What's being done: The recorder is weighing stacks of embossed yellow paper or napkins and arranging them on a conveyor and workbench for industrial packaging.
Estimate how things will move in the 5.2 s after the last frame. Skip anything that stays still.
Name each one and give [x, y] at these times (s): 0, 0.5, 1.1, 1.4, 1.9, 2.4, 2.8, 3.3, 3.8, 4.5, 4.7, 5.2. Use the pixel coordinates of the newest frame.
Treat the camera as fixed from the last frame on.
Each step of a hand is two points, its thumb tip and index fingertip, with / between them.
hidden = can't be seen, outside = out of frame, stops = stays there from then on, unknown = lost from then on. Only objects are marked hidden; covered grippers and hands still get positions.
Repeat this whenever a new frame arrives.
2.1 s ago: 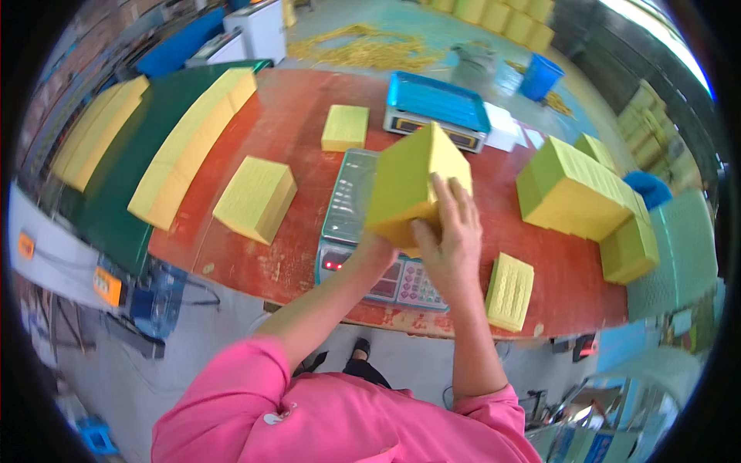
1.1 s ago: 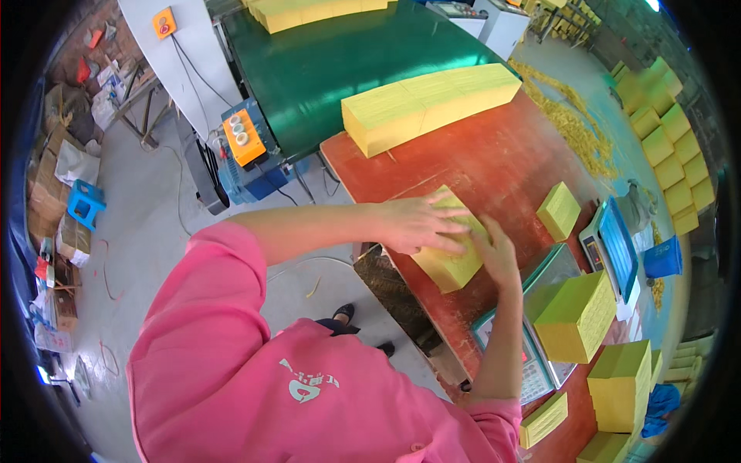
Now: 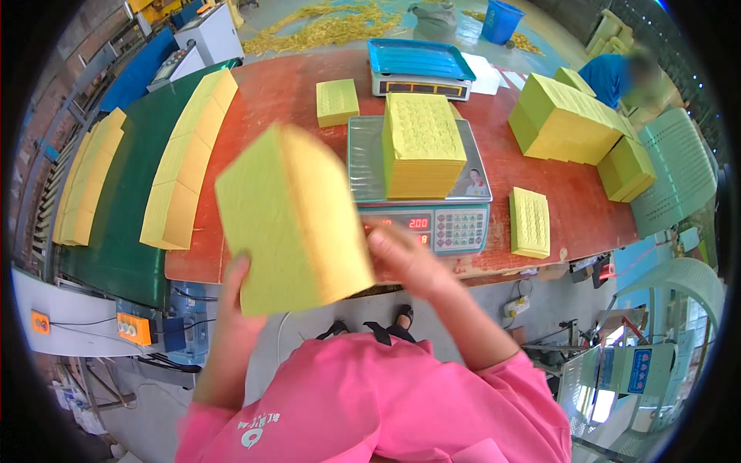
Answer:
stack of embossed yellow paper: [293, 220] [437, 93] [436, 103] [419, 100] stops
thin bunch of yellow paper sheets: hidden hidden hidden hidden hidden hidden hidden hidden [331, 96] [333, 98] [333, 98] [324, 116]
left hand: [257, 265]/[263, 240] [406, 67]/[399, 83] [406, 74]/[398, 92] [367, 77]/[379, 91] [333, 121]/[343, 123] [289, 222]/[309, 213] [309, 191]/[329, 186] [302, 135]/[309, 137] [335, 122]/[333, 113] [333, 116]/[333, 114] [333, 115]/[332, 114] [305, 136]/[305, 133]
right hand: [373, 230]/[358, 223] [462, 96]/[444, 103] [459, 109]/[445, 113] [463, 110]/[445, 112] [474, 115]/[450, 109] [516, 174]/[488, 166] [521, 185]/[495, 177] [506, 194]/[474, 195] [373, 187]/[351, 196] [357, 199]/[344, 202] [358, 201]/[344, 200] [346, 161]/[337, 165]

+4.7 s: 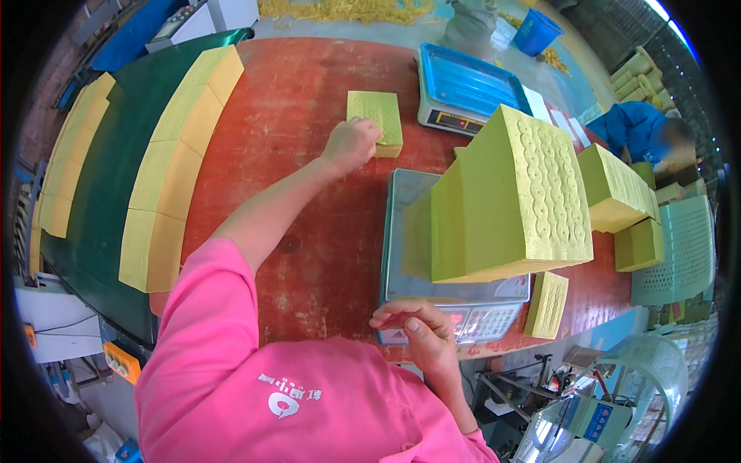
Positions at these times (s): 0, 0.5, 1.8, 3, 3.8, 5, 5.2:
stack of embossed yellow paper: [454, 227] [454, 227] [454, 227] [454, 227] [454, 227] [438, 249] [424, 275]
stack of embossed yellow paper: [524, 197] [524, 197] [524, 197] [524, 197] [524, 197] [491, 187] [478, 244]
thin bunch of yellow paper sheets: [374, 118] [368, 162] [539, 159] [528, 163] [521, 154] [520, 164] [489, 234]
left hand: [371, 141]/[369, 140] [338, 185]/[339, 181] [513, 153]/[499, 173] [487, 157]/[467, 161] [337, 255]/[342, 240] [528, 171]/[503, 162] [492, 214]/[478, 209]
right hand: [407, 320]/[388, 309] [393, 247]/[375, 235] [575, 198]/[578, 154] [575, 198]/[572, 181] [586, 236]/[584, 221] [497, 186]/[473, 177] [495, 248]/[492, 226]

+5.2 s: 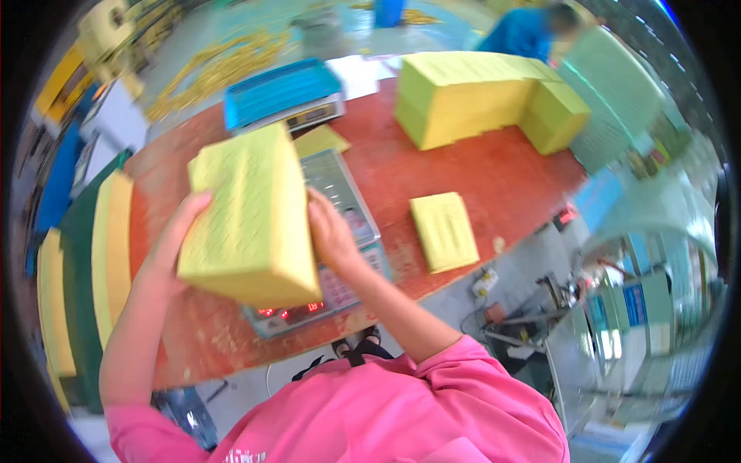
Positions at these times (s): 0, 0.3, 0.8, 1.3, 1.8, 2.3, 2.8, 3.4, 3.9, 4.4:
stack of embossed yellow paper: [284, 264] [303, 256] [486, 208] [540, 164] [542, 145] stops
stack of embossed yellow paper: [245, 214] [252, 208] [458, 154] [535, 128] [559, 119] [557, 112] stops
thin bunch of yellow paper sheets: [232, 203] [229, 187] [455, 146] [542, 116] hidden hidden hidden hidden hidden hidden
stack of embossed yellow paper: [112, 313] [112, 313] [112, 313] [112, 313] [112, 313] [112, 313] [120, 334] [171, 357] [186, 315] [317, 199]
left hand: [210, 188]/[237, 189] [206, 182]/[234, 187] [433, 135]/[432, 145] [538, 116]/[528, 128] [550, 99]/[545, 114] [420, 175]/[402, 176] [121, 345]/[121, 345] [159, 350]/[151, 345] [193, 319]/[201, 294] [271, 234]/[300, 227]
right hand: [318, 209]/[319, 193] [335, 274]/[321, 274] [493, 208]/[475, 203] [554, 169]/[552, 167] [538, 161]/[538, 157] [496, 181]/[495, 183] [251, 349]/[250, 354] [231, 385]/[229, 380] [228, 366]/[204, 324] [326, 222]/[315, 193]

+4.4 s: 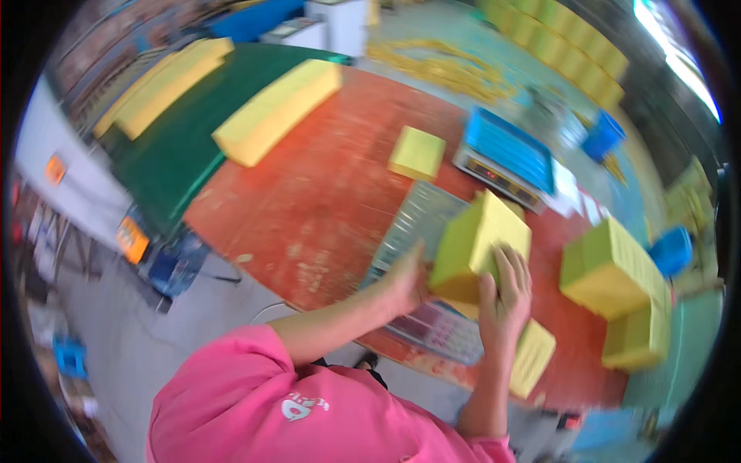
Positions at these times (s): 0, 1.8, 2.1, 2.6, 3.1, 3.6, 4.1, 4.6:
stack of embossed yellow paper: [480, 252] [496, 258] [496, 258] [496, 258] [496, 258] [496, 258] [496, 258] [467, 245]
stack of embossed yellow paper: [249, 131] [294, 268] [285, 282] [273, 273] [417, 216] [499, 217] [492, 218] [505, 184]
left hand: [427, 242]/[446, 257] [232, 262]/[256, 266] [229, 271]/[255, 269] [247, 280]/[258, 270] [355, 216]/[383, 197] [503, 186]/[492, 195] [489, 175]/[483, 186] [474, 171]/[486, 179]
right hand: [488, 278]/[501, 253] [288, 254]/[309, 249] [282, 272]/[307, 273] [282, 285]/[303, 270] [471, 270]/[470, 254] [534, 251]/[516, 247] [526, 252]/[511, 247] [532, 215]/[516, 202]

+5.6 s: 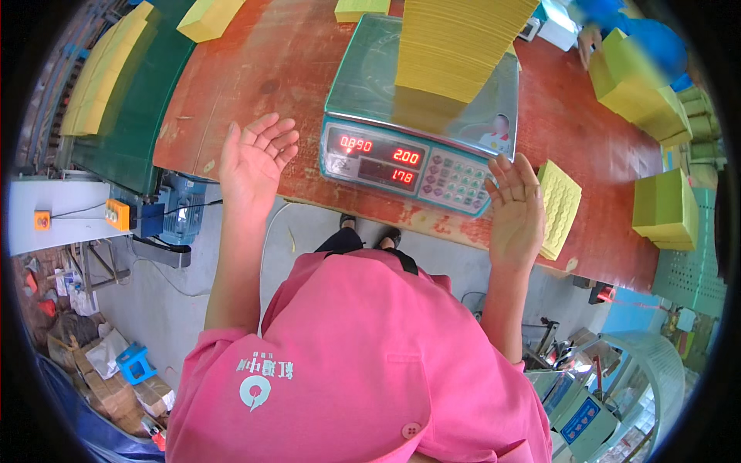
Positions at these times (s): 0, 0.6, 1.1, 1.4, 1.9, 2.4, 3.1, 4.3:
stack of embossed yellow paper: [442, 67] [442, 67] [442, 67] [442, 67] [426, 49] [454, 101] [575, 166] [645, 202]
stack of embossed yellow paper: [463, 16] [463, 16] [463, 16] [463, 16] outside [483, 23] [601, 107] [678, 199]
left hand: [232, 126]/[274, 118] [260, 61]/[293, 65] [275, 14]/[290, 18] outside outside outside [554, 40]/[543, 58] [603, 114]/[571, 84]
right hand: [539, 187]/[518, 157] [506, 178]/[485, 150] [294, 121]/[287, 110] [429, 159]/[415, 145] [476, 47]/[471, 38] [490, 132]/[491, 111] [568, 199]/[556, 182] [597, 204]/[588, 198]

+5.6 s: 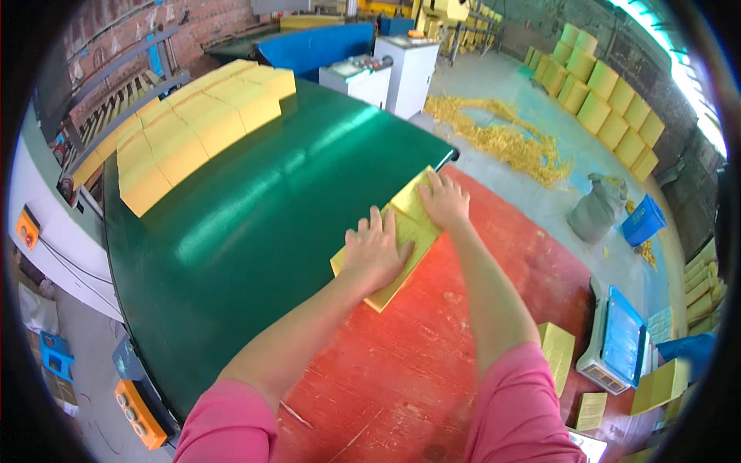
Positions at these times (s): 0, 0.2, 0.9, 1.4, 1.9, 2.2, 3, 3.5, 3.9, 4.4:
stack of embossed yellow paper: [377, 262] [390, 323] outside outside hidden outside outside stops
stack of embossed yellow paper: [421, 201] [439, 252] outside outside outside outside outside outside outside hidden
left hand: [410, 243]/[385, 209] [422, 305]/[400, 266] outside outside outside outside/[575, 461] outside outside outside unknown
right hand: [421, 189]/[433, 174] [438, 237]/[451, 217] outside/[483, 445] outside unknown

